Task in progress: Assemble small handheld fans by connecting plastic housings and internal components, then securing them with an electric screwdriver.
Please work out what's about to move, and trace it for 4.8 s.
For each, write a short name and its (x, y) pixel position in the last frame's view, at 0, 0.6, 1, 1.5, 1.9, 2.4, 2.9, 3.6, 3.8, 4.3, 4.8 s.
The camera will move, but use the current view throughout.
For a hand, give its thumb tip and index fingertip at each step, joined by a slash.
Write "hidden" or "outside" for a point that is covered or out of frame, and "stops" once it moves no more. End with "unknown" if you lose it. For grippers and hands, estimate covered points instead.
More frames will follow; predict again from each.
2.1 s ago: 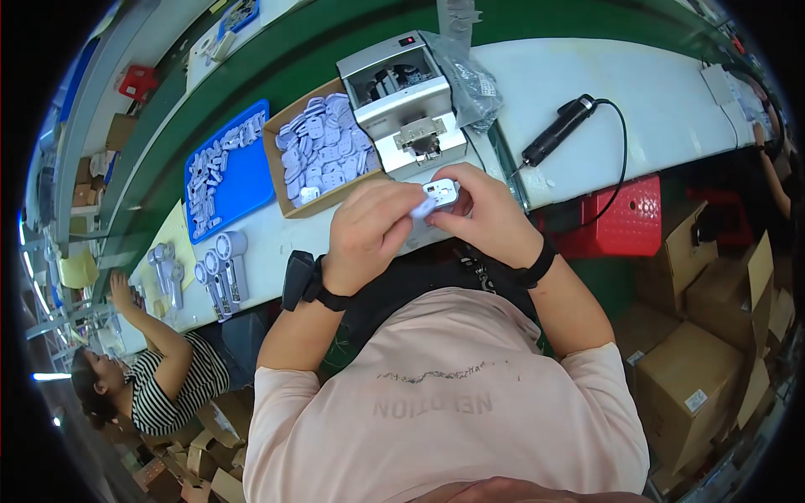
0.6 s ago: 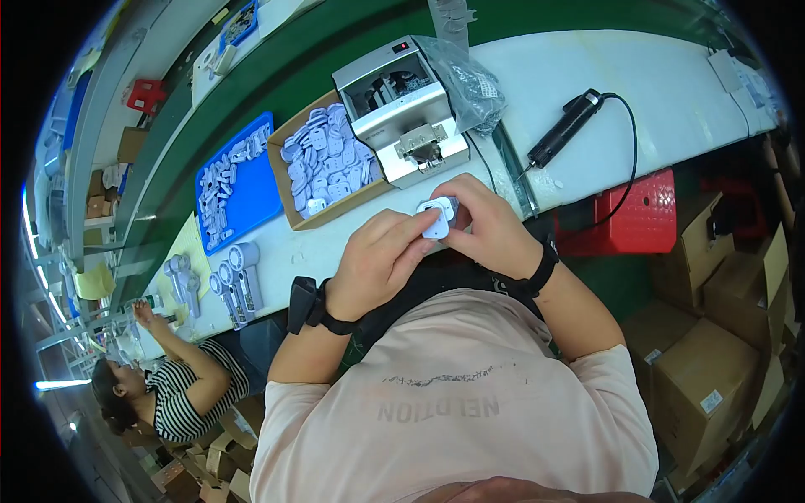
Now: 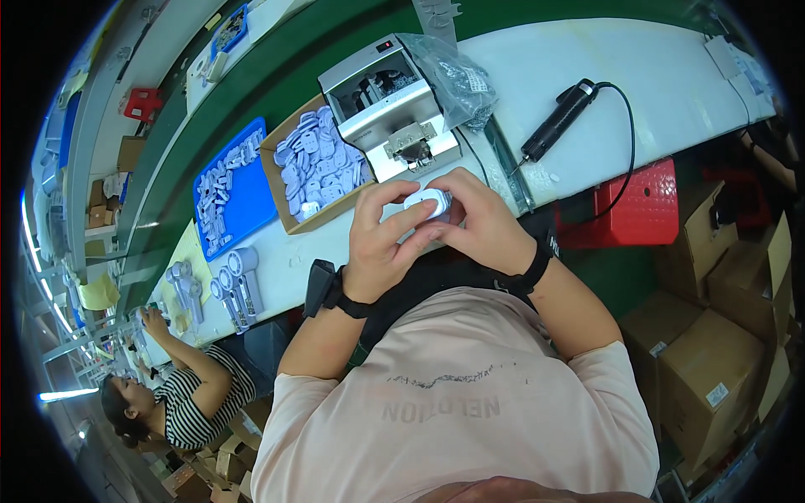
lavender handheld fan: (435, 211) (427, 220) (402, 237) (407, 233) (411, 235) (407, 230) (408, 232) (410, 238) (412, 237) (408, 230) (408, 228)
lavender plastic end cap: (426, 204) (441, 221) (413, 235) (417, 230) (423, 232) (416, 221) (418, 222) (419, 230) (421, 229) (418, 219) (416, 216)
black electric screwdriver: (557, 122) (564, 122) (536, 145) (486, 128) (414, 96) (440, 150) (340, 204) (372, 155) (402, 96) (438, 150) (349, 231)
left hand: (435, 227)/(432, 206) (444, 239)/(448, 224) (423, 253)/(419, 237) (430, 247)/(420, 231) (434, 249)/(425, 233) (429, 236)/(416, 209) (431, 235)/(417, 206) (432, 244)/(415, 216) (431, 245)/(414, 218) (431, 236)/(412, 211) (430, 233)/(418, 214)
right hand: (436, 227)/(433, 191) (561, 104)/(578, 120) (491, 157)/(513, 127) (449, 148)/(459, 102) (387, 118)/(394, 81) (411, 147)/(413, 78) (334, 207)/(317, 125) (368, 172)/(367, 103) (377, 106)/(381, 71) (415, 143)/(420, 74) (360, 225)/(347, 145)

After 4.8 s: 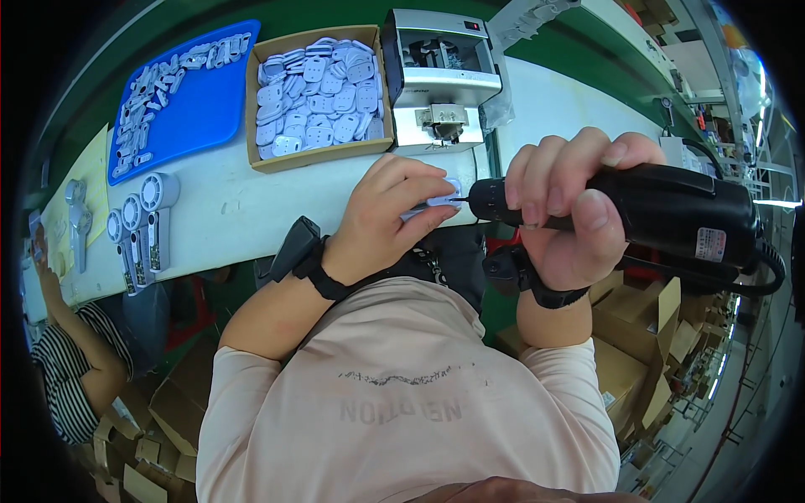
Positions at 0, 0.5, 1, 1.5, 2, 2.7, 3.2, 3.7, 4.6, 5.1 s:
black electric screwdriver: (619, 207) (610, 196) (537, 93) (653, 218) (630, 185) (642, 192) (554, 146) (539, 153) stops
left hand: (450, 214)/(451, 191) (453, 217)/(457, 192) (445, 223)/(445, 186) (448, 216)/(452, 182) (449, 211)/(453, 179) (448, 212)/(453, 178) (429, 220)/(432, 174) (414, 219)/(443, 181) (155, 57)/(179, 40) (237, 67)/(319, 57)
right hand: (603, 203)/(617, 138) (574, 208)/(604, 149) (486, 85)/(505, 68) (640, 199)/(668, 146) (587, 177)/(611, 124) (573, 183)/(607, 126) (558, 124)/(555, 125) (540, 159)/(556, 148) (543, 171)/(546, 163) (343, 233)/(322, 214)

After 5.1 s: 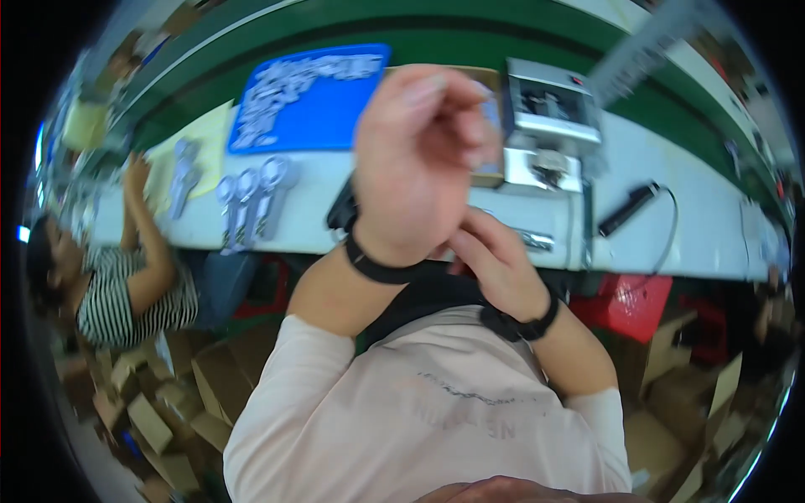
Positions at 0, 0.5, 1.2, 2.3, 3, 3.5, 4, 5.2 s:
lavender handheld fan: (523, 239) (523, 239) (523, 239) (523, 239) (523, 239) (508, 237) (513, 236) (505, 240)
lavender switch strip with black button: hidden hidden hidden hidden (524, 259) (511, 236) stops
left hand: (402, 87)/(463, 95) (419, 153)/(473, 176) (498, 197)/(520, 212) (314, 76)/(307, 62) (501, 271)/(515, 244) (499, 248)/(509, 227) (504, 246)/(511, 230) (489, 258)/(503, 227)
right hand: (449, 246)/(434, 227) (406, 257)/(399, 270) (425, 346)/(402, 275) (573, 296)/(572, 260) (534, 274)/(538, 257) (524, 248)/(525, 237) stops

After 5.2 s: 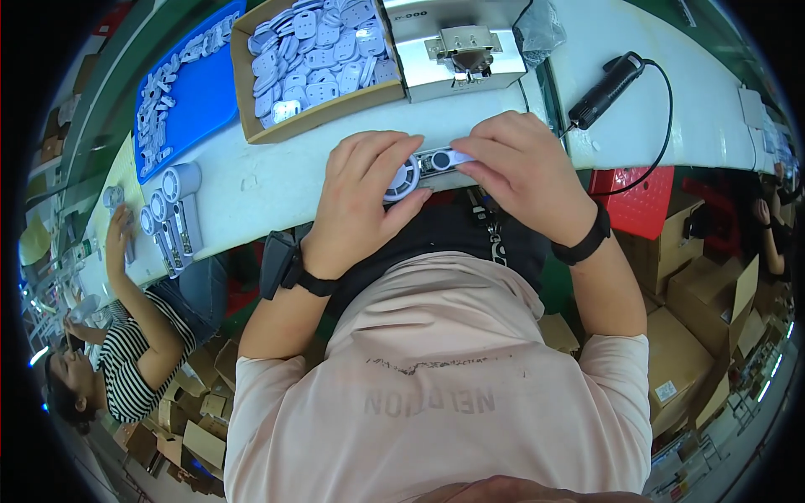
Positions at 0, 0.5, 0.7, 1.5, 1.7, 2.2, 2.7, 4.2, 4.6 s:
lavender handheld fan: (424, 167) (425, 169) (432, 164) (435, 153) (435, 155) (443, 166) (431, 161) (455, 155) (457, 155)
left hand: (422, 190)/(425, 147) (431, 177)/(433, 152) (431, 175)/(432, 154) (431, 173)/(431, 150) (429, 174)/(429, 153) (424, 168)/(426, 151) (430, 170)/(430, 152) (437, 176)/(443, 138) (434, 176)/(445, 138)
right hand: (470, 167)/(465, 147) (457, 170)/(450, 151) (465, 168)/(458, 148) (465, 170)/(463, 146) (460, 172)/(459, 148) (458, 164)/(465, 147) (462, 168)/(476, 150) (465, 175)/(454, 135) (464, 177)/(456, 134)

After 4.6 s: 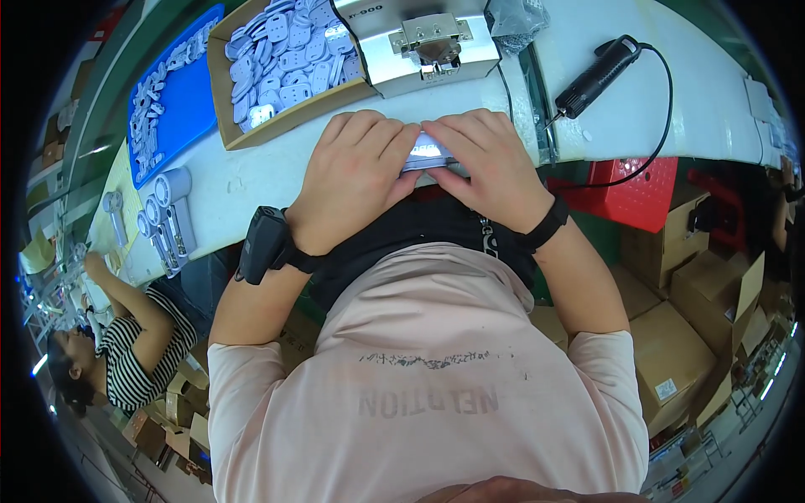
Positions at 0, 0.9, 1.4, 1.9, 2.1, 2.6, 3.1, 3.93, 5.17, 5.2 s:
lavender handheld fan: (424, 153) (441, 164) (417, 159) (390, 157) (377, 156) (352, 164) (367, 157) (391, 148) (416, 156) (415, 154)
lavender switch strip with black button: hidden hidden (425, 149) (431, 143) (427, 138) (411, 141) (425, 147) (401, 142) (393, 113) (392, 112)
left hand: (412, 172)/(419, 133) (412, 167)/(418, 128) (401, 179)/(421, 117) (395, 173)/(391, 100) (393, 170)/(383, 100) (384, 173)/(379, 117) (390, 183)/(388, 125) (368, 180)/(345, 125) (359, 144)/(323, 102) (357, 143)/(322, 102)
right hand: (444, 172)/(432, 128) (438, 165)/(427, 125) (447, 147)/(434, 110) (445, 131)/(428, 124) (451, 123)/(437, 113) (434, 141)/(424, 118) (445, 160)/(431, 125) (457, 150)/(440, 86) (453, 144)/(438, 93) (452, 146)/(437, 95)

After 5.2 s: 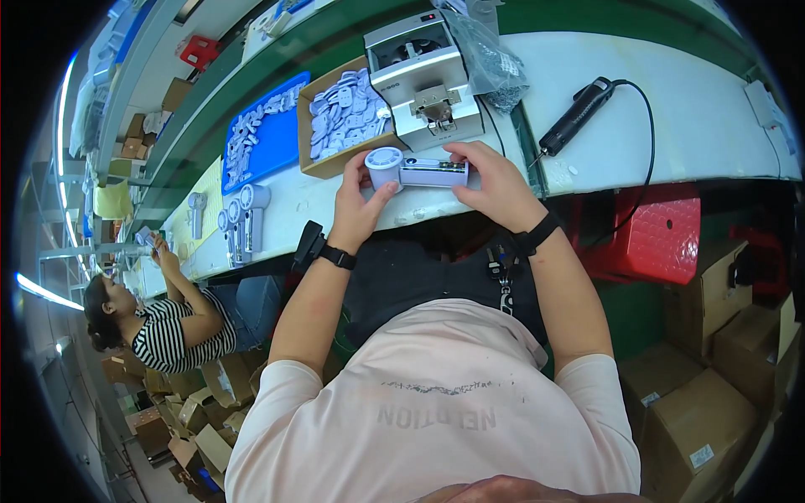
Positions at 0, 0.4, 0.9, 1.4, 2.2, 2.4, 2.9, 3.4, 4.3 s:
lavender handheld fan: (415, 170) (399, 169) (322, 206) (276, 206) hidden hidden hidden (255, 202) (255, 202)
lavender switch strip with black button: (421, 162) (401, 161) (332, 207) hidden hidden hidden hidden hidden hidden
lavender handheld fan: hidden hidden (404, 12) (404, 12) (404, 12) (384, 18) (344, 24) (295, 157) (431, 182)
left hand: (397, 185)/(376, 154) (374, 176)/(363, 150) (320, 219)/(299, 183) (275, 223)/(264, 213) (375, 35)/(388, 20) (378, 45)/(393, 31) (336, 37)/(339, 19) (313, 174)/(297, 148) (348, 123)/(331, 106)
right hand: (464, 188)/(451, 148) (442, 201)/(429, 150) (373, 232)/(347, 217) (301, 242)/(278, 226) (523, 256)/(526, 235) (517, 215)/(512, 195) (521, 174)/(523, 166) (540, 211)/(539, 198) (442, 198)/(445, 170)

